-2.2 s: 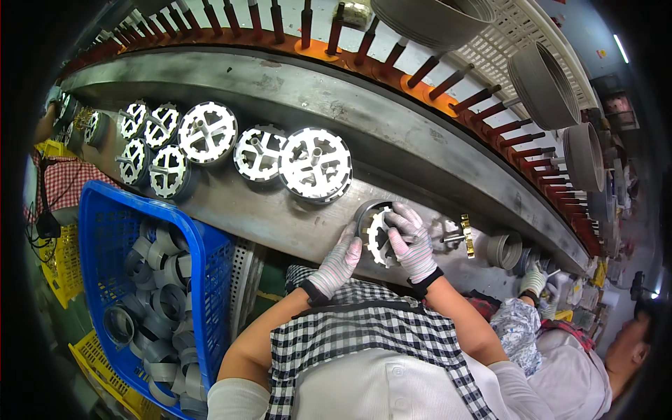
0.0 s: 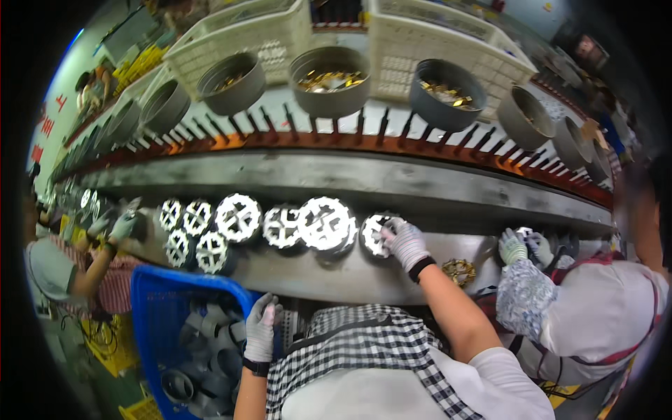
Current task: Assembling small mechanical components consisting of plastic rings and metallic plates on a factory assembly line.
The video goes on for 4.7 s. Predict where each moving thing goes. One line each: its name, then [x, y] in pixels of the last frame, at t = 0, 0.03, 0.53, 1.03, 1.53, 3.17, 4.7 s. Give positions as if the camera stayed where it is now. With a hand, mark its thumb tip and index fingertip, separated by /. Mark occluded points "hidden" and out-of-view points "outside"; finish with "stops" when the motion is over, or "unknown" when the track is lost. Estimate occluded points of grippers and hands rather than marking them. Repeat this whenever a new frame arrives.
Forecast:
gray plastic ring: hidden hidden hidden hidden [219, 306] [437, 254] [474, 212]
notched metal plate with brass clips: [458, 273] [458, 273] [445, 271] [439, 241] [411, 264] [435, 264] hidden
left hand: [272, 307]/[270, 299] [265, 311]/[263, 302] [238, 349]/[229, 345] [246, 358]/[241, 352] [208, 315]/[218, 306] [412, 281]/[402, 270] [315, 296]/[315, 285]
right hand: [381, 233]/[385, 230] [377, 232]/[380, 228] [451, 268]/[463, 245] [442, 258]/[454, 248] [417, 273]/[433, 255] [435, 271]/[437, 267] [494, 222]/[487, 217]

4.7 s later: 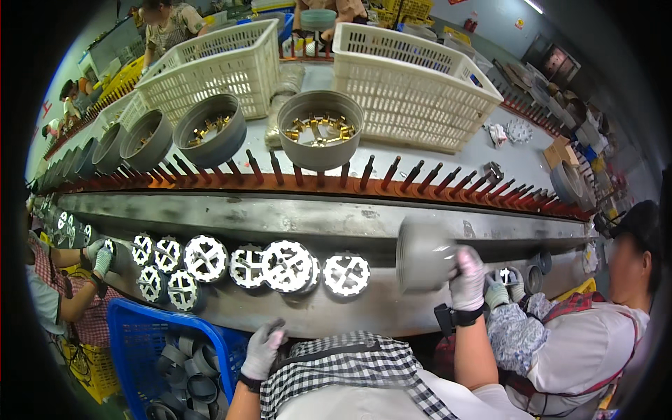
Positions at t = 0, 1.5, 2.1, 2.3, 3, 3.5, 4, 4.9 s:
dark gray plastic ring: [345, 278] [345, 278] [343, 279] [345, 280] [344, 284] [274, 138] [233, 109] [106, 152]
notched metal plate: [345, 274] [345, 274] [344, 275] [346, 276] [348, 279] [292, 150] [235, 109] [109, 154]
gray plastic ring: [425, 255] [267, 134] [134, 141] stops
notched metal plate with brass clips: hidden [235, 138] [170, 130] [170, 130] [170, 130] [170, 130] [170, 130] hidden
left hand: [282, 332]/[282, 322] [201, 357]/[206, 348] [191, 335]/[193, 321] [210, 327]/[213, 315] [225, 336]/[228, 325] [209, 344]/[213, 334] [197, 359]/[202, 349] [243, 390]/[231, 389]
right hand: [453, 258]/[447, 254] [277, 163]/[279, 158] [350, 270]/[358, 261] [348, 276]/[356, 271] [366, 269]/[374, 266] [281, 167]/[271, 162] [246, 151]/[250, 147] [275, 323]/[283, 310]

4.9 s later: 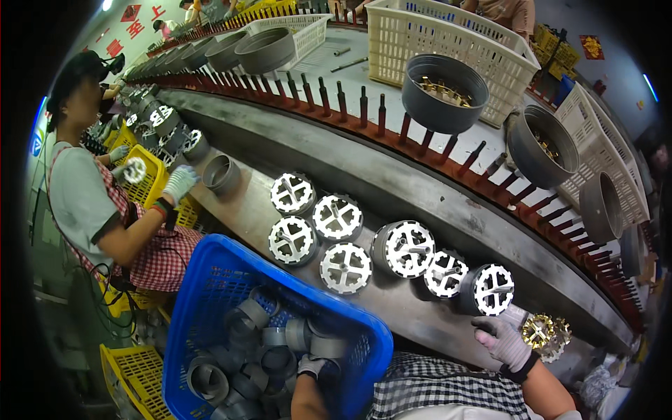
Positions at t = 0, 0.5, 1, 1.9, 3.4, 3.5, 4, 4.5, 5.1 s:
gray plastic ring: hidden [284, 346] [482, 346] [486, 341] [524, 327] [516, 328] stops
notched metal plate with brass clips: [538, 331] [538, 331] [538, 331] [540, 329] [525, 332] [519, 336] [500, 347] [421, 347] [407, 311]
gray ring with brass-clipped plate: hidden hidden hidden [610, 231] [610, 231] [610, 231] [592, 212] [569, 193] [614, 204]
left hand: [323, 359]/[305, 352] [275, 360]/[269, 355] [477, 321]/[483, 298] [486, 341]/[479, 327] [529, 337]/[521, 322] [522, 340]/[513, 326] [502, 348]/[493, 328] [424, 356]/[423, 341] [397, 314]/[398, 296]
right hand: [477, 336]/[476, 322] [471, 331]/[468, 316] [525, 354]/[496, 312] [537, 337]/[553, 324] [520, 350]/[538, 314] [518, 353]/[535, 317] [584, 252]/[587, 245] [563, 207]/[563, 200] [596, 208]/[591, 201]

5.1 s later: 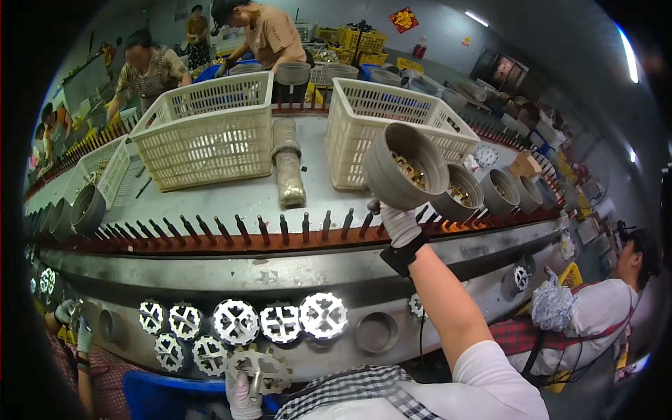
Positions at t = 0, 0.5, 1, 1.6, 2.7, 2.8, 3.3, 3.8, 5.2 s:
gray plastic ring: [376, 333] [376, 333] [376, 333] [376, 333] [386, 333] [387, 332] [386, 328] [386, 315] [394, 310]
notched metal plate with brass clips: [258, 371] [253, 395] [241, 403] [332, 359] [392, 332] [392, 331] [390, 327] [386, 311] [396, 306]
gray ring with brass-clipped plate: [406, 166] [347, 170] [281, 191] [230, 201] [230, 201] [230, 201] [230, 201] [230, 201] hidden
left hand: [248, 376]/[243, 363] [263, 403]/[257, 391] [243, 397]/[237, 380] [325, 364]/[326, 343] [377, 339]/[365, 333] [377, 341]/[364, 332] [372, 341]/[359, 333] [358, 356]/[353, 350] [253, 413]/[251, 414]
right hand: [379, 187]/[371, 185] [339, 207]/[339, 198] [285, 230]/[286, 221] [344, 375]/[330, 332] unknown

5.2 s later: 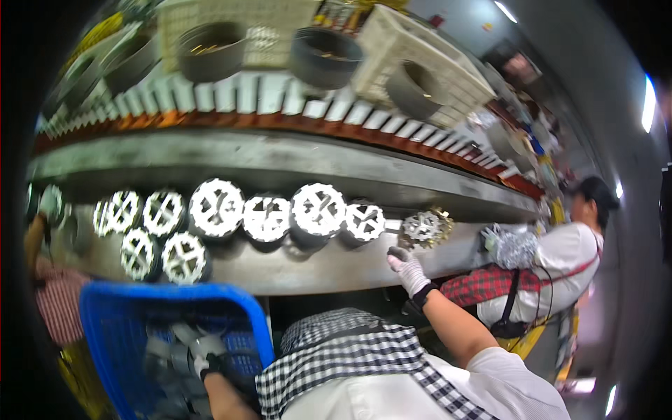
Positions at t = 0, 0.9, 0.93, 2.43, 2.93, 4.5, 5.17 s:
gray ring with brass-clipped plate: hidden [480, 124] [483, 125] [420, 81] [420, 81] hidden hidden
gray plastic ring: hidden [296, 322] [304, 315] [328, 273] [384, 261] [387, 251] [387, 250]
notched metal plate with brass clips: [421, 228] [421, 228] [421, 228] [417, 227] [415, 225] [395, 248] [393, 245]
left hand: [204, 358]/[201, 359] [246, 349]/[252, 332] [255, 340]/[262, 324] [295, 245]/[310, 255] [374, 260]/[369, 260] [381, 262]/[363, 261] [384, 259]/[363, 258]
right hand: [384, 258]/[385, 249] [423, 139]/[422, 137] [420, 136]/[418, 135] [411, 242]/[418, 222] [417, 243]/[414, 226] [393, 255]/[392, 253] [391, 252]/[393, 248]

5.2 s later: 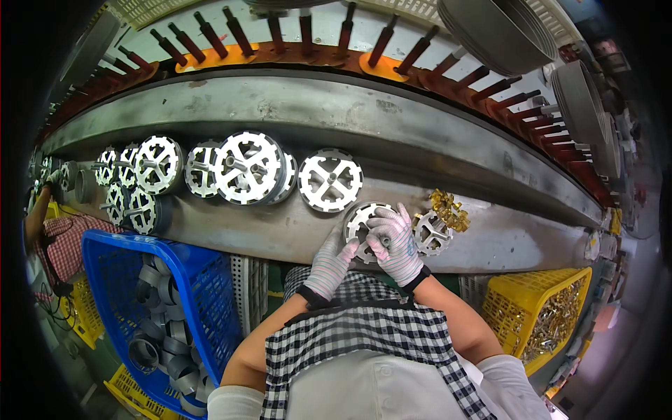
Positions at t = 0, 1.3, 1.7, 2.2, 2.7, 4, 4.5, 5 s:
gray plastic ring: [370, 230] [348, 238] [405, 226] [467, 211] [598, 155] hidden hidden hidden
notched metal plate with brass clips: [371, 232] [373, 242] [418, 232] [467, 219] hidden hidden hidden hidden
notched metal plate with brass clips: [432, 232] [432, 232] [432, 232] [432, 232] [432, 232] [435, 227] [448, 187] [399, 227]
left hand: [359, 242]/[345, 225] [326, 275]/[337, 224] [193, 279]/[187, 256] [171, 222]/[174, 190] [257, 241]/[259, 217] [145, 282]/[146, 272] [194, 276]/[189, 273] [207, 267]/[206, 265]
right hand: [367, 239]/[374, 232] [398, 249]/[393, 240] [285, 230]/[277, 205] [428, 189]/[442, 166] [579, 128]/[573, 124] [451, 224]/[461, 211] [455, 209]/[463, 199] [403, 220]/[404, 214]

